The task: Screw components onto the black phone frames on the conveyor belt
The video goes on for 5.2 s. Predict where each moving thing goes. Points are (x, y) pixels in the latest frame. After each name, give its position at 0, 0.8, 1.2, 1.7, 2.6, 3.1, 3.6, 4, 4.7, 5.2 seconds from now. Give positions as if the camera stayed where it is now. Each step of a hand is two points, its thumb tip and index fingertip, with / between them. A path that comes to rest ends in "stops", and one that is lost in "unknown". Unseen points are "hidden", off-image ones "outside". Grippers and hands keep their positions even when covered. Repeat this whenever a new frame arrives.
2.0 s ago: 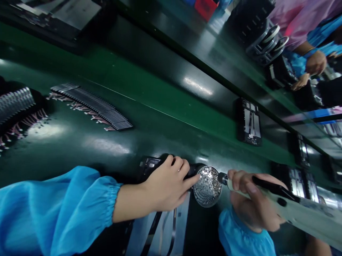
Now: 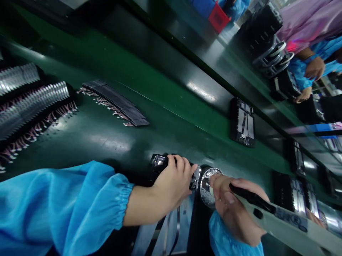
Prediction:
white electric screwdriver: (283, 225) (273, 218) (267, 214) (269, 220) (283, 228) (286, 231) (291, 221) outside outside (293, 181)
black phone frame with silver panels: (168, 213) (168, 213) (168, 213) (168, 213) (168, 213) (168, 213) (168, 213) (169, 203) (193, 81) (193, 81)
black phone frame with silver panels: (244, 123) (244, 123) (244, 123) (244, 123) (244, 123) (244, 123) (244, 123) (244, 123) (244, 123) (254, 103)
left hand: (189, 189)/(195, 164) (189, 190)/(196, 165) (189, 191)/(196, 166) (189, 191)/(196, 166) (188, 191)/(197, 166) (190, 189)/(196, 166) (185, 186)/(189, 169) (163, 246)/(173, 231) (194, 118)/(198, 107) (207, 110)/(213, 101)
right hand: (227, 191)/(235, 184) (221, 190)/(230, 185) (218, 189)/(227, 186) (226, 192)/(236, 183) unknown

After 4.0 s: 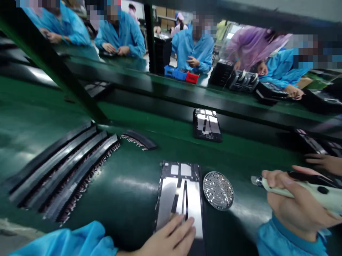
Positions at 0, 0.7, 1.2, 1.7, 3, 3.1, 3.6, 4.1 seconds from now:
white electric screwdriver: (305, 191) outside (286, 165) (299, 162) (266, 163) (265, 163) (263, 162) (261, 162)
black phone frame with silver panels: (180, 205) (173, 114) stops
black phone frame with silver panels: (207, 124) (207, 124) (204, 114) (171, 200) (169, 194) stops
small black wired component: hidden hidden hidden hidden hidden hidden (156, 140) (169, 160)
left hand: (180, 248)/(190, 238) (190, 135)/(191, 127) (195, 127)/(197, 120) (159, 243)/(169, 214) (156, 149)/(151, 147) (157, 147)/(152, 147) (159, 144)/(156, 143) (170, 162)/(171, 161)
right hand: (281, 179)/(296, 171) (295, 171)/(304, 168) (270, 162)/(269, 161) (280, 158)/(282, 152) (241, 159)/(245, 155) (240, 159)/(244, 155) stops

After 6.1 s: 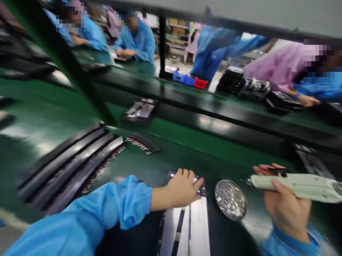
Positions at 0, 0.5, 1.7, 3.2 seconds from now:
white electric screwdriver: (297, 185) (256, 184) (247, 182) (274, 184)
left hand: (202, 199)/(202, 180) (210, 207)/(212, 189) (211, 208)/(212, 189) (209, 205)/(210, 186)
right hand: (278, 181)/(282, 172) (229, 178)/(228, 170) (224, 176)/(225, 171) (250, 178)/(251, 171)

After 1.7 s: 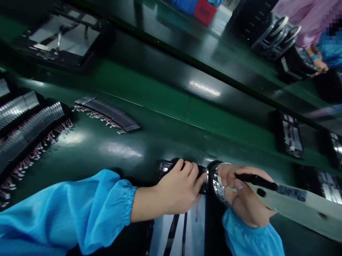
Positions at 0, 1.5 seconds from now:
white electric screwdriver: (286, 201) (298, 185)
right hand: (236, 177)/(241, 173) (261, 171)/(265, 163)

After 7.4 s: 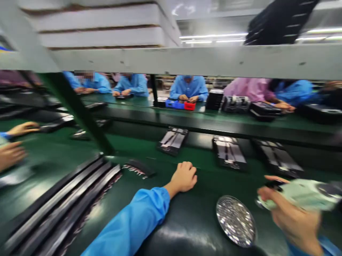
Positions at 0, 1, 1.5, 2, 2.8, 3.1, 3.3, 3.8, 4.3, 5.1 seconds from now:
white electric screwdriver: (299, 196) (314, 191) (311, 191) (308, 191) (304, 192) (303, 190) (304, 190) (279, 189) (251, 193) (251, 192)
black phone frame with silver panels: (230, 152) (220, 150) (195, 233) (187, 236) stops
left hand: (196, 177)/(195, 174) (200, 158)/(206, 152) (170, 219)/(171, 205) (158, 174)/(155, 172) (205, 183)/(206, 184) (205, 194)/(208, 187) (202, 206)/(207, 189) (204, 233)/(206, 212) (208, 231)/(210, 216) (211, 240)/(213, 213)
right hand: (265, 183)/(270, 184) (283, 181)/(286, 174) unknown

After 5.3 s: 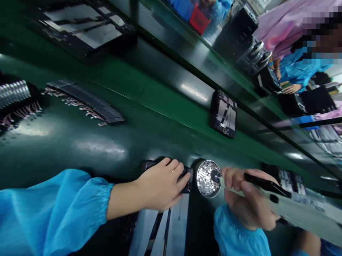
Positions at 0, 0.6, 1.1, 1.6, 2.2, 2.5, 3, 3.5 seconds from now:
white electric screwdriver: (289, 205) (261, 193) (255, 192) (284, 199) (260, 181) (257, 180) (256, 179) (267, 228)
left hand: (182, 196)/(188, 174) (185, 196)/(189, 174) (185, 195)/(189, 173) (186, 196)/(195, 178) (181, 196)/(191, 177) (180, 195)/(187, 176) (180, 192)/(185, 169) (182, 195)/(188, 171)
right hand: (243, 181)/(248, 172) (219, 175)/(222, 169) (214, 174)/(217, 171) (242, 180)/(249, 170) (225, 167)/(231, 160) (223, 167)/(230, 160) (223, 167)/(230, 158) (215, 197)/(223, 189)

